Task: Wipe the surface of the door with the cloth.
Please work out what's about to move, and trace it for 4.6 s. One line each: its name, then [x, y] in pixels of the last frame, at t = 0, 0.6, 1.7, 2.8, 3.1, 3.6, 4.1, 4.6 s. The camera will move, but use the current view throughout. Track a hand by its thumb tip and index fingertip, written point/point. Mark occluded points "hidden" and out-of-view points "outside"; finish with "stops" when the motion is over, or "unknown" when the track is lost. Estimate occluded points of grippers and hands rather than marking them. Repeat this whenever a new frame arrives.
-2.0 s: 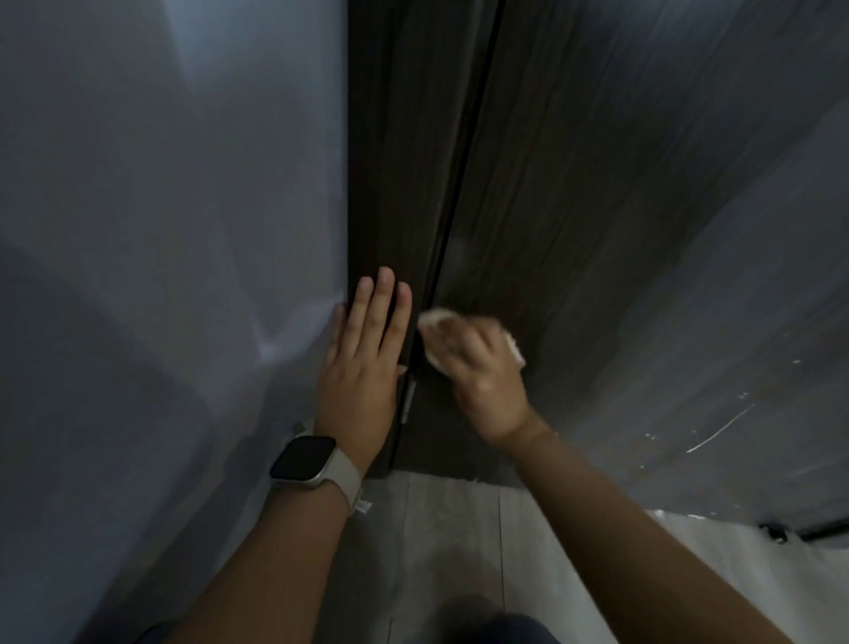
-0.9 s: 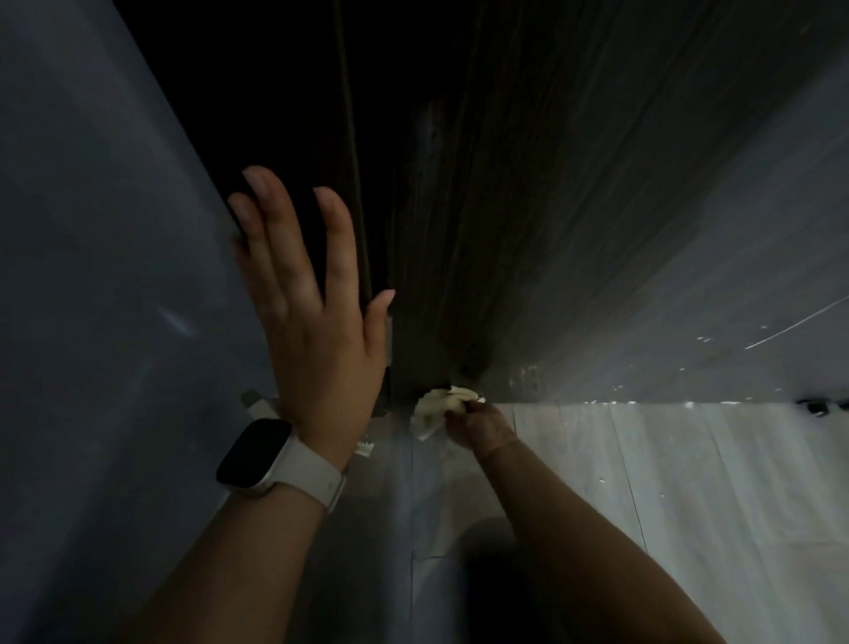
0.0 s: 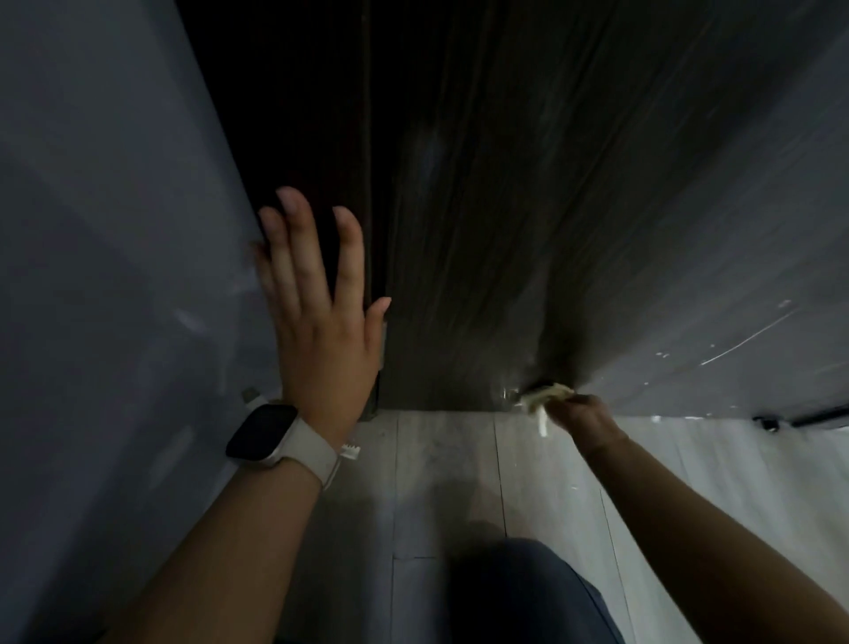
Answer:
cream cleaning cloth: [545, 398] [525, 386] [453, 361] hidden hidden hidden hidden hidden
left hand: [389, 286]/[337, 200] [370, 311]/[338, 208] [344, 311]/[336, 211] unknown
right hand: [569, 400]/[546, 390] [553, 392]/[553, 372] [445, 392]/[408, 360] unknown

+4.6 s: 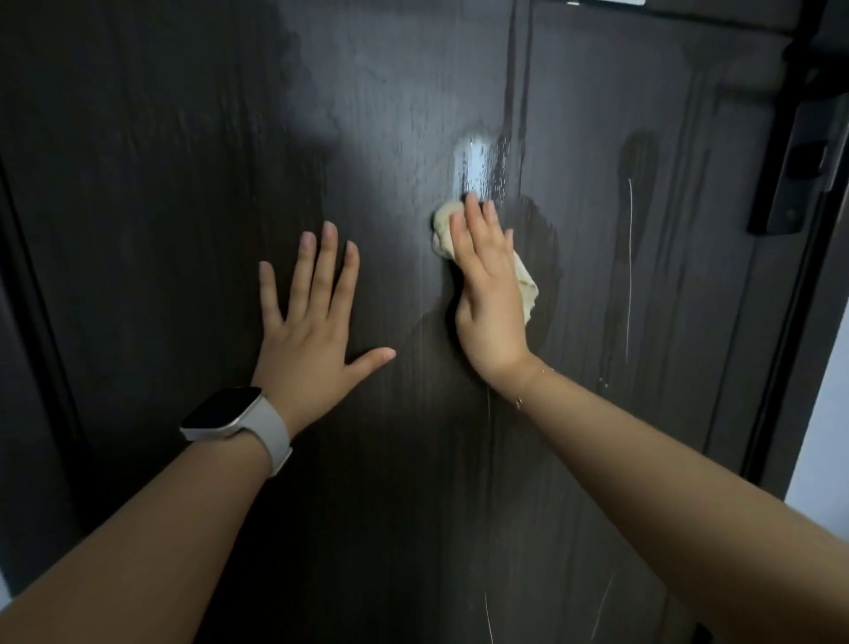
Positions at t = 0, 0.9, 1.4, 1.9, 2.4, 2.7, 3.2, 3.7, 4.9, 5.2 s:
cream cleaning cloth: [480, 258] [562, 166] [554, 87] [520, 63] [359, 21] [595, 43] [524, 56] [358, 17] [391, 246] [394, 458]
left hand: [397, 343]/[346, 244] [325, 292]/[327, 228] [250, 179]/[221, 101] [233, 170]/[202, 91] [234, 170]/[200, 91] [234, 171]/[201, 91] [231, 169]/[196, 86] [198, 159]/[163, 74] [253, 284]/[224, 217] [253, 285]/[231, 221]
right hand: [479, 288]/[463, 212] [549, 207]/[581, 124] [551, 147]/[573, 54] [535, 123]/[522, 34] [383, 64]/outside [573, 94]/[605, 2] [518, 110]/[538, 13] [371, 69]/outside [412, 263]/[362, 220] [390, 472]/[356, 442]

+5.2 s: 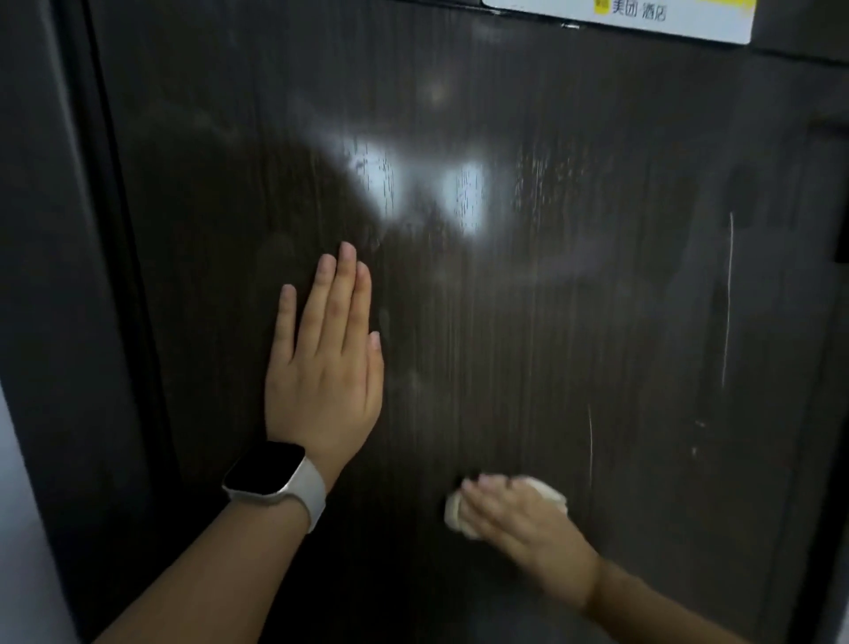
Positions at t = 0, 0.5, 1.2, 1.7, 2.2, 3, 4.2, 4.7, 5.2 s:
cream cleaning cloth: [501, 506] [609, 425] [591, 453] [590, 458] [589, 458] [602, 478] [523, 614] outside outside
left hand: [370, 328]/[351, 262] [436, 425]/[444, 357] [477, 567]/[442, 502] [474, 566]/[441, 499] [476, 564]/[446, 493] [476, 567]/[444, 497] [402, 595]/[377, 500] [405, 595]/[380, 497] [380, 596]/[376, 499]
right hand: [496, 521]/[460, 490] [612, 451]/[583, 396] [594, 434]/[593, 413] [597, 424]/[593, 421] [602, 414]/[598, 421] [613, 437]/[617, 447] [529, 617]/[511, 603] outside/[467, 631] outside

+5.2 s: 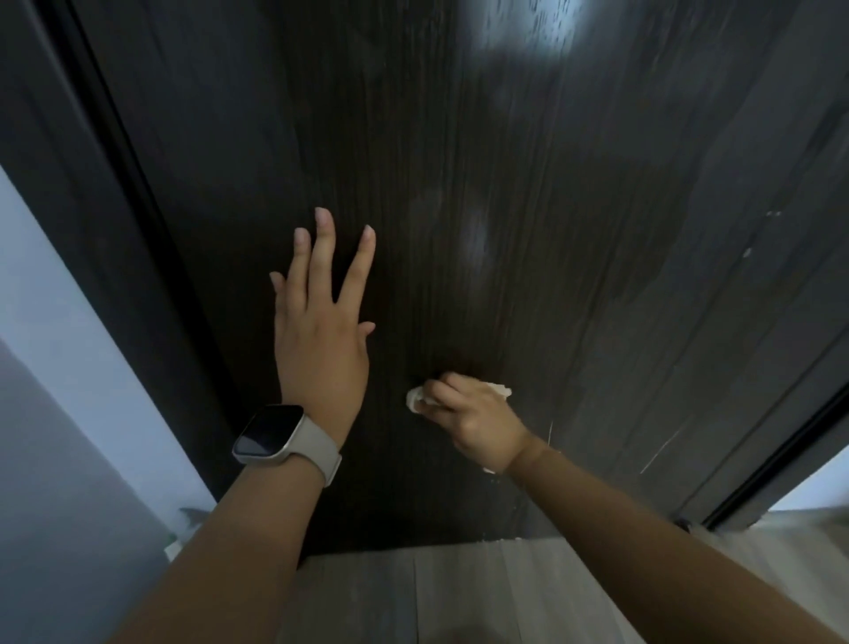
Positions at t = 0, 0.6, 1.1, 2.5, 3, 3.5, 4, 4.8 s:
cream cleaning cloth: [451, 397] [438, 344] [492, 382] [475, 428] [511, 389] [520, 394] [536, 422] [553, 443]
left hand: [365, 327]/[359, 226] [364, 328]/[341, 227] [363, 328]/[347, 231] [480, 418]/[452, 379] [521, 403]/[510, 377] [511, 414]/[526, 388] [576, 459]/[539, 418] [541, 451]/[557, 430]
right hand: [429, 397]/[422, 393] [421, 351]/[402, 342] [472, 377]/[476, 378] [628, 438]/[636, 394] [603, 385]/[631, 332] [631, 446]/[624, 394] [603, 432]/[605, 389] [604, 440]/[605, 402]

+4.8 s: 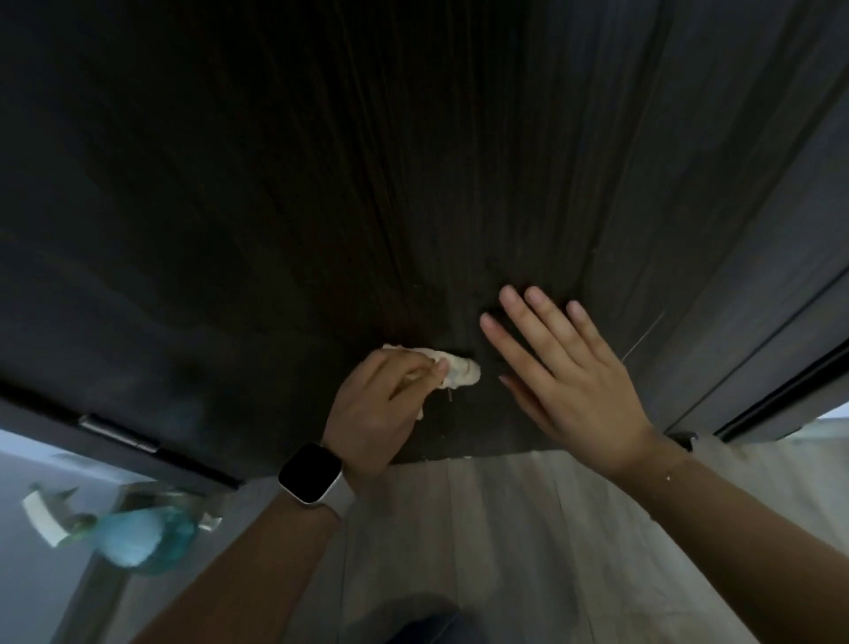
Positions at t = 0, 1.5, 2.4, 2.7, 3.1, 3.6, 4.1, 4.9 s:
cream cleaning cloth: [432, 369] [446, 375] [432, 291] [419, 107] [485, 271] [539, 180] [579, 316] [466, 431]
left hand: [419, 381]/[437, 351] [428, 389]/[449, 365] [400, 302]/[437, 282] [396, 80]/[438, 21] [433, 294]/[490, 260] [503, 174]/[560, 144] [556, 307]/[577, 297] [436, 450]/[453, 441]
right hand: [512, 358]/[494, 305] [555, 385]/[519, 331] [546, 317]/[530, 243] [598, 284]/[612, 181] [610, 255]/[664, 137] [630, 282]/[655, 174] [649, 357]/[656, 273] [651, 366]/[653, 279]

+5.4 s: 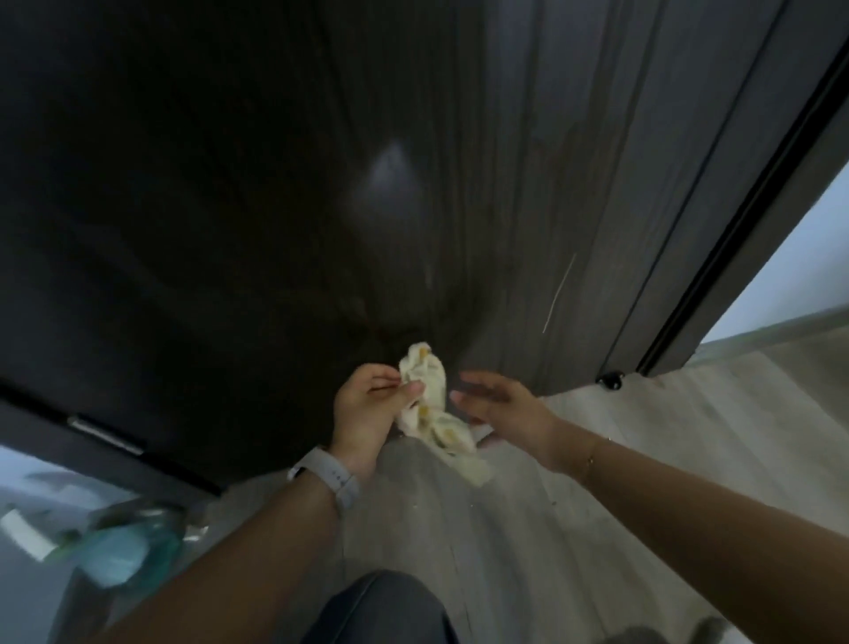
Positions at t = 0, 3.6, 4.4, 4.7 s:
cream cleaning cloth: [432, 409] [456, 379] [407, 366] [377, 338]
left hand: [420, 387]/[403, 375] [303, 373]/[210, 391] [260, 377]/[157, 385] [276, 373]/[180, 377]
right hand: [451, 398]/[452, 382] [485, 340]/[473, 357] [397, 383]/[379, 367] [398, 358]/[364, 339]

